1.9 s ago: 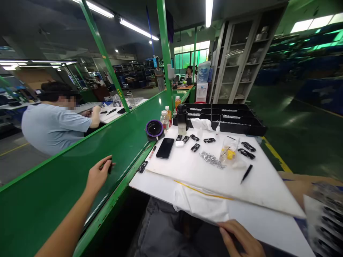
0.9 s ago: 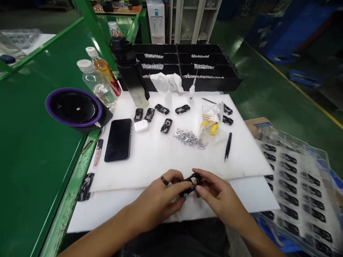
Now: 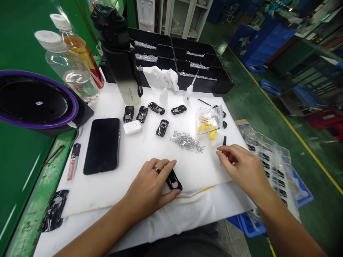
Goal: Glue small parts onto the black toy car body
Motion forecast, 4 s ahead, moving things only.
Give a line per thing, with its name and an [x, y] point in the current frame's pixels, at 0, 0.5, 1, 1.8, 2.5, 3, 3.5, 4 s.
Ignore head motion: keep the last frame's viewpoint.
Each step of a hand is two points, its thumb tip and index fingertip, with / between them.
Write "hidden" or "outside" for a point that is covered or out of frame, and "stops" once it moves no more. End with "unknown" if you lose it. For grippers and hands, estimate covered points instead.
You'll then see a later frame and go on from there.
black toy car body: [173, 181] [174, 182] [175, 179] [181, 222] [176, 218] stops
small silver part: hidden hidden hidden [210, 218] [194, 208] [186, 209] [176, 207] [179, 207]
left hand: [176, 188]/[176, 162] [172, 192]/[179, 161] [178, 192]/[176, 156] [201, 247]/[188, 224] [188, 215]/[184, 210] [187, 213]/[185, 210] [179, 206]/[185, 212] [176, 206]/[181, 211]
right hand: [219, 152]/[216, 152] [215, 154]/[211, 153] [198, 156]/[197, 158] [215, 217]/[214, 209] [200, 211]/[203, 207] [189, 210]/[190, 213] [182, 207]/[179, 212] [182, 212]/[184, 205]

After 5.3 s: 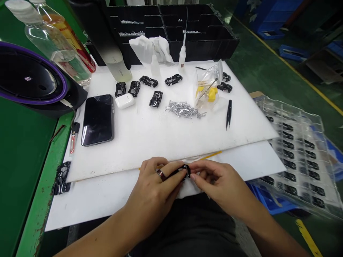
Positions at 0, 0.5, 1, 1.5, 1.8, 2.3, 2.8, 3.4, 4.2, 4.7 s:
white glue bottle with long nozzle: [219, 106] [219, 106] [219, 106] [219, 106] [219, 106] [220, 107] [250, 143] [236, 162] [235, 151] [242, 84]
left hand: [179, 178]/[190, 168] [176, 182]/[186, 171] stops
right hand: [192, 174]/[185, 169] [189, 176]/[182, 170] [190, 176]/[186, 177] [240, 100]/[240, 99] [232, 94]/[230, 93] [222, 110]/[215, 105] [238, 142]/[235, 132] [245, 154]/[224, 162] [237, 147]/[223, 151] [235, 85]/[241, 81]

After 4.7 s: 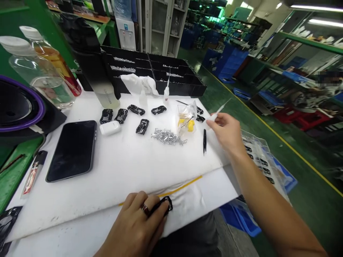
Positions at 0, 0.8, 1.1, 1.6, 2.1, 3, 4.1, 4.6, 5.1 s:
white glue bottle with long nozzle: [211, 120] [201, 130] [201, 130] [201, 130] [201, 130] [201, 130] [201, 130] [201, 130] [217, 158]
black tweezers: [204, 141] [222, 157] [214, 160] [200, 189] [198, 196] [195, 192] [206, 187] [210, 144] [210, 144]
left hand: [163, 211]/[170, 203] [163, 212]/[170, 203] [164, 213]/[170, 202] [161, 217]/[170, 201] [160, 216]/[169, 202] [160, 220]/[169, 202] [160, 219]/[169, 202] [160, 209]/[167, 205] [163, 212]/[170, 205]
right hand: [206, 120]/[210, 117] [214, 159]/[216, 154] [198, 164]/[200, 161] [179, 194]/[178, 193] [177, 200]/[174, 195] [184, 198]/[179, 193] [212, 187]/[206, 188] [201, 141]/[212, 127] [213, 156]/[211, 144]

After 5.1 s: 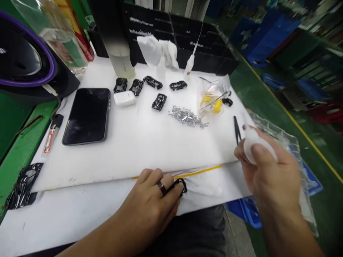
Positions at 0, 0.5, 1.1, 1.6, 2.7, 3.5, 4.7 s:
white glue bottle with long nozzle: [257, 146] [239, 181] [229, 175] [227, 174] [235, 177] [234, 104] [231, 108]
thin metal rod tool: [215, 100] [215, 100] [215, 100] [215, 100] [215, 100] [215, 100] [209, 170]
left hand: [178, 193]/[185, 189] [176, 195]/[185, 184] [174, 203]/[183, 185] [173, 200]/[184, 185] [174, 197]/[184, 186] [176, 192]/[185, 190] [176, 193]/[185, 186]
right hand: [252, 143]/[249, 128] [236, 170]/[220, 179] [224, 168]/[212, 177] [222, 167]/[212, 176] [237, 172]/[217, 179] [231, 105]/[238, 103] [213, 161]/[214, 164]

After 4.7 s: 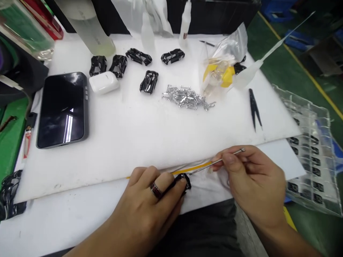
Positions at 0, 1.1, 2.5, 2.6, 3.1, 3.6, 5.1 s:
black toy car body: [181, 182] [182, 185] [181, 178] [182, 180] [163, 178] [164, 182] hidden
thin metal rod tool: [217, 161] [213, 169] [220, 67] stops
left hand: [177, 190]/[187, 182] [176, 192]/[186, 181] [177, 193]/[186, 190] [177, 195]/[188, 191] [138, 184]/[158, 177] [138, 183]/[161, 175] unknown
right hand: [221, 151]/[223, 155] [213, 162]/[215, 163] [241, 35]/[247, 27] [240, 54]/[256, 31] [165, 198]/[148, 169] [163, 207]/[150, 178] unknown

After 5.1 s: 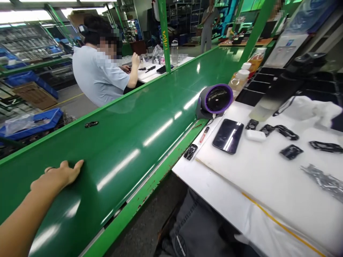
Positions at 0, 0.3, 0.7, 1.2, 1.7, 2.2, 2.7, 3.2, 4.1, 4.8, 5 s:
black toy car body: hidden hidden hidden outside outside outside outside [333, 237] [317, 223] [307, 225] [301, 223]
small silver part: hidden hidden hidden hidden hidden hidden hidden outside [324, 215] [315, 213] [310, 211]

